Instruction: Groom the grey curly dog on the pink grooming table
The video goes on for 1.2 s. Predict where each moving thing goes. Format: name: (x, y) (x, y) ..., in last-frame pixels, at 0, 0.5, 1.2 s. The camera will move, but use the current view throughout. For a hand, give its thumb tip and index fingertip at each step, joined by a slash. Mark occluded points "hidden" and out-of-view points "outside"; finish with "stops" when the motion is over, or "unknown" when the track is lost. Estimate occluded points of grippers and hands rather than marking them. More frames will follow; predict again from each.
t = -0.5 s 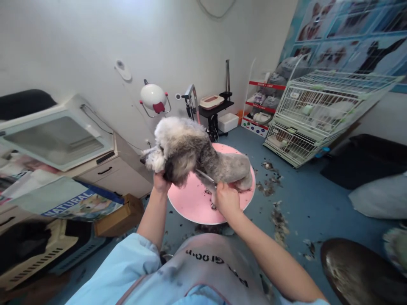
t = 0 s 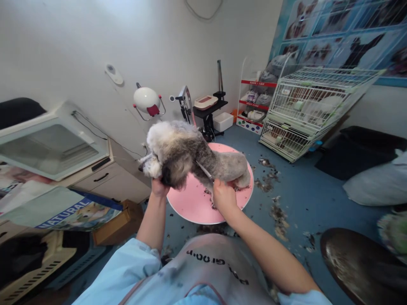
silver grooming scissors: (206, 173) (200, 182) (190, 178)
right hand: (218, 189)/(217, 186) (213, 198)/(211, 192) (197, 190)/(196, 186)

